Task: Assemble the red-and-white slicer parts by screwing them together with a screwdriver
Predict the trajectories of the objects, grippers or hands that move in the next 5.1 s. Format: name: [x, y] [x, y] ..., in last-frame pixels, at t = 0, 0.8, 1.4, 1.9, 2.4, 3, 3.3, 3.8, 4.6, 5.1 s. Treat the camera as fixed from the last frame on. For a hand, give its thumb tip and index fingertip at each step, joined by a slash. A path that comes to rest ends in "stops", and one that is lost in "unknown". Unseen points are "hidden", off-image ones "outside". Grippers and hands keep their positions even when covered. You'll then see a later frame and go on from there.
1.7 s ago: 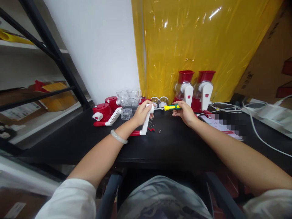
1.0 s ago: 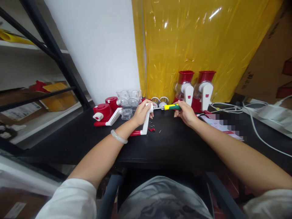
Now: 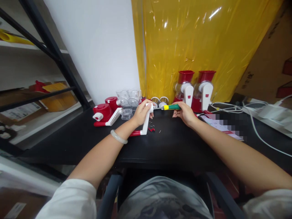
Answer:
green and yellow screwdriver: [169, 108] [170, 108] [170, 108] [170, 108] [171, 109] [171, 109] [171, 109] [171, 110] [170, 106] [174, 104]
white crank handle with red grip: [146, 124] [146, 124] [146, 124] [146, 125] [145, 126] [151, 118] [150, 118] [152, 119] [146, 125] [147, 119]
left hand: [152, 104]/[154, 106] [152, 104]/[154, 106] [153, 105]/[155, 107] [154, 108]/[156, 107] [155, 110]/[157, 108] [156, 116]/[158, 109] [156, 116]/[158, 109] [156, 119]/[159, 110] [152, 103]/[154, 105] [144, 106]/[152, 103]
right hand: [177, 103]/[174, 104] [177, 100]/[174, 105] [177, 100]/[177, 108] [177, 100]/[179, 108] [177, 100]/[180, 109] [177, 99]/[180, 108] [177, 99]/[180, 109] [177, 99]/[179, 111] [176, 100]/[177, 103] [188, 95]/[185, 102]

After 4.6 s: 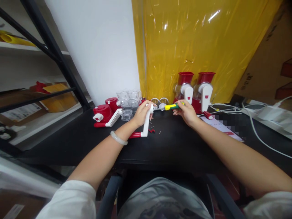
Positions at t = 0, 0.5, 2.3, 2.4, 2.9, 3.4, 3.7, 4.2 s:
green and yellow screwdriver: [170, 107] [174, 105] hidden [177, 101] [170, 110] [170, 111] stops
white crank handle with red grip: [146, 126] [147, 120] [136, 124] [137, 123] [136, 125] [132, 128] stops
left hand: [152, 104]/[154, 106] [144, 107]/[152, 104] [145, 101]/[152, 113] [145, 100]/[152, 111] [148, 105]/[145, 113] [144, 111]/[139, 116] [143, 113]/[138, 118] [137, 97]/[134, 99]
right hand: [176, 101]/[177, 104] [187, 96]/[185, 103] unknown

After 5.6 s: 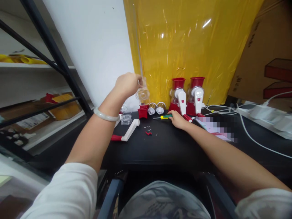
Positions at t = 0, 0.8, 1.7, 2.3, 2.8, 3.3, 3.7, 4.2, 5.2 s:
clear plastic slicer housing: [143, 94] [159, 117] stops
small clear plastic cover: hidden hidden hidden hidden [153, 93] [157, 102] [158, 105] stops
left hand: [141, 87]/[140, 86] [158, 110]/[159, 109] [123, 125]/[130, 114] [124, 122]/[130, 112] [155, 104]/[157, 88] [159, 108]/[157, 98] [158, 111]/[158, 98] [158, 112]/[158, 99] [157, 108]/[157, 100]

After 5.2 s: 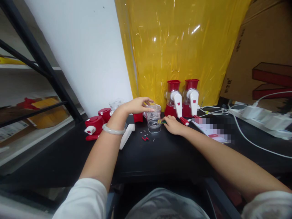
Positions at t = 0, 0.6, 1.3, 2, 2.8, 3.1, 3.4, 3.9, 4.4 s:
green and yellow screwdriver: [162, 122] [162, 122] [162, 121] [169, 117] [157, 126] [157, 125] [158, 124] [160, 121] [159, 124]
left hand: [154, 111]/[153, 103] [153, 108]/[152, 101] [150, 116]/[154, 103] [146, 115]/[145, 109] [141, 136]/[145, 134] [142, 136]/[146, 134] [146, 136]/[146, 134] [143, 135]/[146, 135] [143, 135]/[147, 134]
right hand: [164, 124]/[162, 121] [165, 125]/[163, 121] [165, 122]/[163, 119] [174, 104]/[175, 108] [158, 120]/[161, 119] [159, 119]/[162, 119] [160, 118]/[163, 118] [163, 113]/[166, 115] [161, 117]/[164, 117]

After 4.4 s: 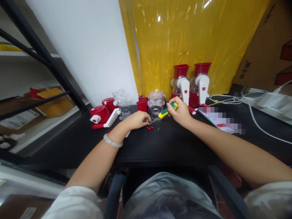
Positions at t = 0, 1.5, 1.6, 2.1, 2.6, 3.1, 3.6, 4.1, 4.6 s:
green and yellow screwdriver: [164, 113] [164, 112] [164, 112] [165, 111] [165, 111] [164, 112] [165, 110] [169, 107] [188, 92]
left hand: [147, 124]/[151, 123] [151, 124]/[151, 123] [152, 124]/[152, 121] [153, 123]/[154, 118] [152, 122]/[154, 117] [151, 122]/[154, 117] [152, 122]/[154, 116] [143, 104]/[142, 103] [163, 112]/[159, 96]
right hand: [167, 105]/[169, 106] [168, 105]/[171, 105] [168, 105]/[170, 105] [170, 103]/[172, 104] [170, 103]/[172, 103] [167, 105]/[168, 106] [169, 103]/[171, 104] [174, 97]/[175, 101] [203, 76]/[198, 84]

